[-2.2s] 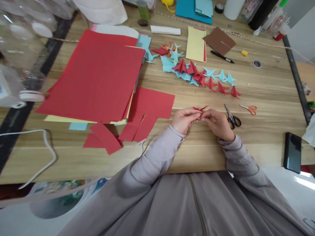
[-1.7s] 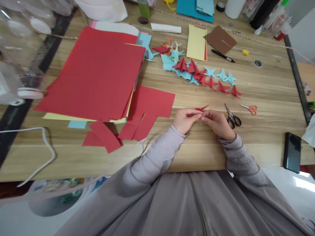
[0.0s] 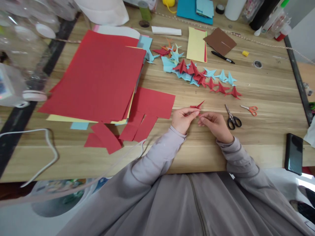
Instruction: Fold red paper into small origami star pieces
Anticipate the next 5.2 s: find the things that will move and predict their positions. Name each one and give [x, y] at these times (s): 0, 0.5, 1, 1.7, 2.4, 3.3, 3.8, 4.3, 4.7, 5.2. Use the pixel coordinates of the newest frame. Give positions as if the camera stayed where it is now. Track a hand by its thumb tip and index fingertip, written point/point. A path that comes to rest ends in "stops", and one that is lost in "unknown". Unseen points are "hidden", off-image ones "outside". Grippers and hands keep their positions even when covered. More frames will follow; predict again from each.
small red origami piece: [198, 108] [199, 109] [199, 108] [199, 108] [198, 107] [199, 108] [203, 111] [205, 113] stops
left hand: [201, 112]/[200, 110] [202, 113]/[202, 112] [201, 111]/[201, 111] [202, 114]/[200, 110] [202, 115]/[200, 110] [203, 115]/[202, 112] [205, 118]/[205, 116] [207, 118]/[206, 116] [205, 115]/[204, 112] [206, 117]/[203, 112]
right hand: [199, 118]/[199, 119] [199, 116]/[199, 119] [201, 116]/[201, 120] [202, 115]/[200, 118] [204, 114]/[202, 117] [206, 112]/[203, 116] [207, 110]/[205, 114] [208, 110]/[208, 116] stops

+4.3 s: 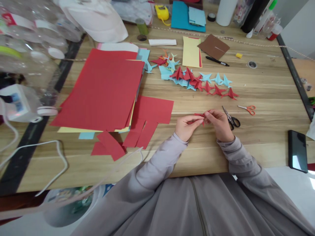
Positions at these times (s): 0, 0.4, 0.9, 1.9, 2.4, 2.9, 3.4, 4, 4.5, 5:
small red origami piece: [202, 116] [203, 116] [203, 116] [202, 133] [196, 114] [199, 116] [202, 118] [202, 118] [202, 119] [205, 117]
left hand: [205, 120]/[204, 118] [203, 117]/[202, 115] [204, 119]/[201, 115] [204, 131]/[202, 122] [196, 112]/[191, 112] [200, 117]/[194, 109] [203, 121]/[203, 118] [204, 122]/[202, 118] [206, 123]/[201, 122] [202, 120]/[204, 117]
right hand: [205, 112]/[206, 118] [206, 112]/[205, 117] [206, 113]/[205, 118] [200, 125]/[203, 129] [204, 116]/[206, 117] [201, 118]/[201, 118] [201, 119]/[203, 120] [201, 123]/[207, 117] [202, 124]/[204, 122] [206, 120]/[208, 118]

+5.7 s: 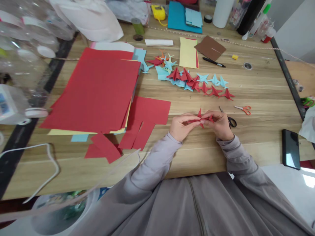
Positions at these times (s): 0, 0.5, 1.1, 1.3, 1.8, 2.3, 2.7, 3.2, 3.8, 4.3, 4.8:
small red origami piece: [201, 119] [197, 118] [197, 119] [198, 119] [205, 118] [227, 85] [230, 86] stops
red rectangular paper sheet: [150, 111] [150, 111] [150, 111] [150, 111] [150, 111] [150, 111] [150, 111] [150, 111] [152, 111] [180, 114] [187, 117]
left hand: [202, 123]/[201, 119] [198, 121]/[197, 118] [196, 121]/[199, 120] [196, 121]/[199, 121] [192, 115]/[192, 116] [189, 114]/[189, 115] [188, 114]/[189, 115] [187, 113]/[187, 115] [164, 123]/[157, 120] [179, 127]/[183, 124] [176, 128]/[183, 125]
right hand: [200, 123]/[201, 119] [206, 123]/[206, 116] [199, 121]/[197, 122] [200, 121]/[198, 123] [209, 119]/[208, 122] [230, 86]/[229, 89] [235, 84]/[234, 90] [203, 110]/[206, 121] [200, 113]/[206, 123] [201, 119]/[199, 108] [204, 126]/[197, 127]

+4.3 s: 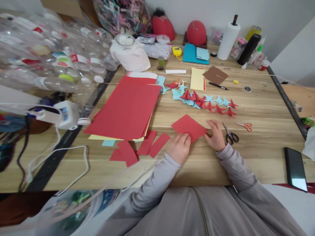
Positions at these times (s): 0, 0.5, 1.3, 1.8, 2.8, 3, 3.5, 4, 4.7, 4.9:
red rectangular paper sheet: [189, 128] [194, 131] [198, 130] [203, 149] [196, 126] stops
left hand: [187, 139]/[191, 137] [184, 139]/[190, 137] [189, 136]/[194, 133] [190, 147]/[187, 149] [184, 133]/[186, 132] [183, 131]/[183, 126] [204, 151]/[199, 136] stops
right hand: [206, 133]/[204, 123] [208, 139]/[202, 139] [214, 139]/[205, 137] [214, 142]/[212, 144] [209, 132]/[212, 132] [209, 131]/[214, 127] [209, 130]/[211, 125] [210, 132]/[212, 127] stops

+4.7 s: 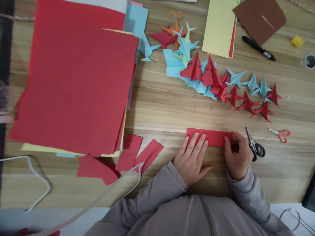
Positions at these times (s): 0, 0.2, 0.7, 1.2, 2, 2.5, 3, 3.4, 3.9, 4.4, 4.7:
left hand: [213, 167]/[208, 140] [213, 167]/[207, 140] [212, 166]/[208, 141] [211, 165]/[207, 141] [212, 166]/[207, 140] [212, 166]/[207, 139] [211, 162]/[210, 139] [196, 156]/[188, 131] [214, 161]/[210, 138] [211, 158]/[211, 140] [212, 159]/[212, 140]
right hand: [226, 139]/[231, 132] [227, 139]/[230, 132] [230, 138]/[236, 134] [229, 138]/[235, 133] [222, 139]/[226, 136] [218, 140]/[225, 136] [214, 140]/[225, 133] [214, 139]/[225, 134] [216, 137]/[225, 131] [207, 153]/[212, 140] [216, 152]/[222, 142]

